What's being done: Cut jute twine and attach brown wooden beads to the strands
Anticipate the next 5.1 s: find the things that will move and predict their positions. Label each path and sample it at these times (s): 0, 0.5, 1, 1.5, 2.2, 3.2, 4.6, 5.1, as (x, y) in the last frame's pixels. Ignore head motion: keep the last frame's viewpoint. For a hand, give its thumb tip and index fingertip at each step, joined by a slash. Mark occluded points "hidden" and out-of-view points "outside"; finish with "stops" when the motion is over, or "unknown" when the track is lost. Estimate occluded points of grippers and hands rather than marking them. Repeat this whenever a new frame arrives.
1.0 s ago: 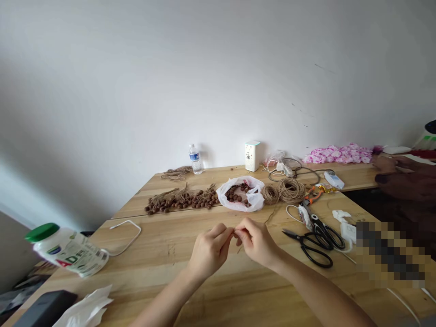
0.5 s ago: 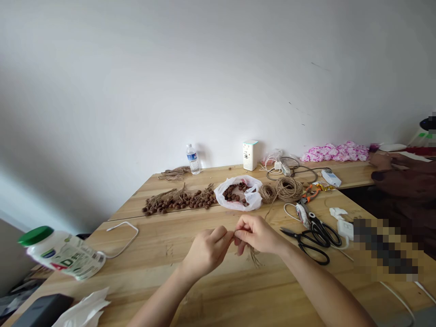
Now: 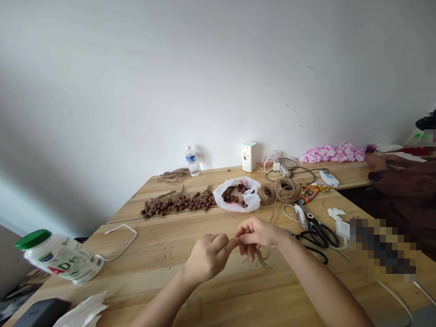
bundle of jute twine strands: (238, 240) (217, 218) (225, 226) (225, 227) (229, 232) (228, 232) (232, 232) (226, 228)
left hand: (230, 243)/(236, 240) (215, 221)/(217, 220) (226, 225)/(227, 232) (227, 228)/(227, 229) (228, 235)/(230, 242) (222, 236)/(226, 232) (227, 236)/(233, 231) (227, 226)/(229, 233)
right hand: (236, 239)/(236, 242) (260, 205)/(254, 203) (230, 231)/(230, 229) (235, 231)/(227, 232) (240, 227)/(233, 231) (228, 233)/(227, 234) (230, 233)/(238, 236) (232, 236)/(224, 238)

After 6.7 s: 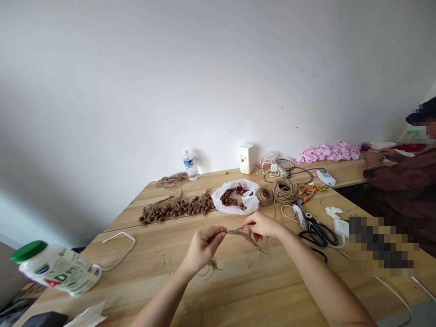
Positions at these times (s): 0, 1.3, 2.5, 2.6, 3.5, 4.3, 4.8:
bundle of jute twine strands: (228, 232) (230, 234) (218, 223) (218, 224) (225, 229) (230, 237) (232, 237)
left hand: (226, 232)/(227, 236) (225, 237)/(231, 238) (216, 222)/(217, 225) (217, 221)/(217, 227) (226, 228)/(227, 232) (228, 236)/(235, 239) (228, 239)/(235, 236)
right hand: (245, 228)/(244, 231) (228, 229)/(232, 234) (246, 212)/(241, 212) (236, 227)/(230, 228) (229, 237)/(222, 237) (232, 236)/(231, 240) (229, 233)/(234, 232)

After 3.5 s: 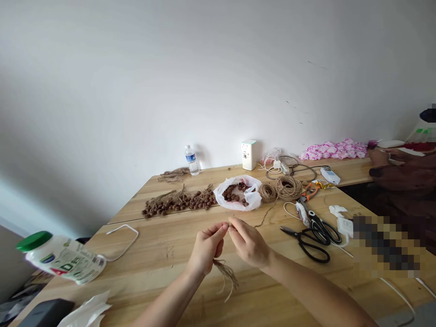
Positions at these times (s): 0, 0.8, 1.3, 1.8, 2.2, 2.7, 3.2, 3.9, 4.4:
bundle of jute twine strands: (228, 224) (233, 232) (235, 233) (238, 235) (222, 221) (221, 219) (228, 224) (236, 230) (234, 233)
left hand: (229, 224)/(230, 227) (230, 231)/(238, 235) (231, 235)/(237, 232) (229, 237)/(240, 229) (221, 222)/(223, 222) (223, 219)/(218, 226) (230, 226)/(224, 232) (231, 235)/(239, 231) (232, 236)/(235, 218)
right hand: (232, 233)/(225, 233) (235, 232)/(234, 236) (232, 229)/(237, 228) (236, 232)/(237, 230) (250, 223)/(250, 228) (227, 239)/(223, 233) (235, 225)/(232, 231) (231, 226)/(237, 227) (232, 230)/(237, 232)

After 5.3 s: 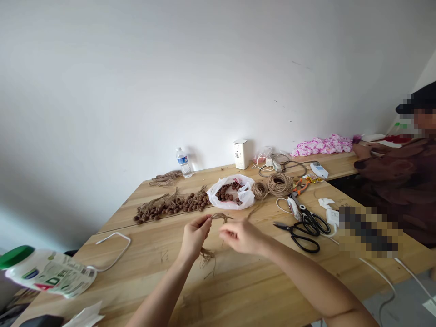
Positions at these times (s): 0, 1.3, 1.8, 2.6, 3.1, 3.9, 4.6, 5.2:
bundle of jute twine strands: (213, 217) (226, 230) (233, 235) (213, 217) (220, 222) (226, 233) (229, 233) (221, 221)
left hand: (214, 217)/(213, 217) (225, 235)/(228, 225) (225, 239)/(234, 231) (215, 216)/(212, 221) (221, 223)/(216, 230) (222, 237)/(230, 232) (224, 239)/(231, 230) (217, 226)/(221, 223)
right hand: (225, 231)/(222, 231) (222, 224)/(227, 225) (227, 231)/(229, 234) (221, 241)/(216, 237) (226, 226)/(223, 227) (224, 227)/(228, 228) (226, 228)/(230, 228) (241, 208)/(238, 211)

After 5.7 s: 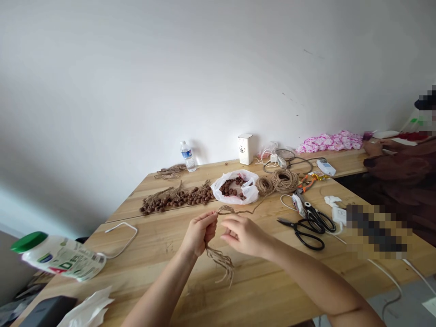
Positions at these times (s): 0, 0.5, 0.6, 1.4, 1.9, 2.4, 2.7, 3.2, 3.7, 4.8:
bundle of jute twine strands: (218, 213) (225, 219) (224, 220) (232, 228) (239, 228) (219, 210) (220, 211) (226, 217) (227, 220) (236, 227)
left hand: (220, 213)/(215, 217) (226, 219)/(222, 223) (227, 220)/(223, 224) (228, 230)/(231, 237) (230, 232)/(238, 224) (218, 211)/(218, 211) (220, 212)/(218, 214) (226, 219)/(221, 221) (229, 221)/(230, 224) (228, 233)/(237, 225)
right hand: (225, 231)/(221, 226) (229, 224)/(221, 220) (229, 225)/(220, 222) (229, 227)/(234, 228) (232, 224)/(234, 224) (253, 199)/(250, 201) (223, 229)/(223, 227) (234, 214)/(233, 219) (231, 221)/(227, 226) (232, 223)/(234, 224)

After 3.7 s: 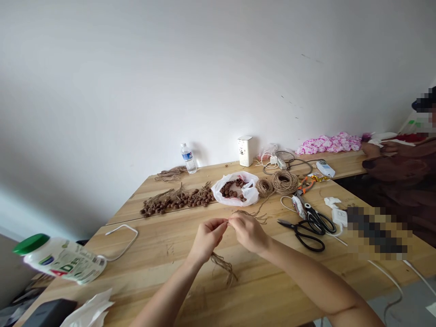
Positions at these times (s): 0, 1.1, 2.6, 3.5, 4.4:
bundle of jute twine strands: (228, 222) (237, 229) (226, 217) (232, 226) (232, 228)
left hand: (230, 223)/(230, 226) (229, 235)/(238, 227) (226, 218)/(226, 221) (229, 230)/(234, 226) (231, 231)/(235, 235)

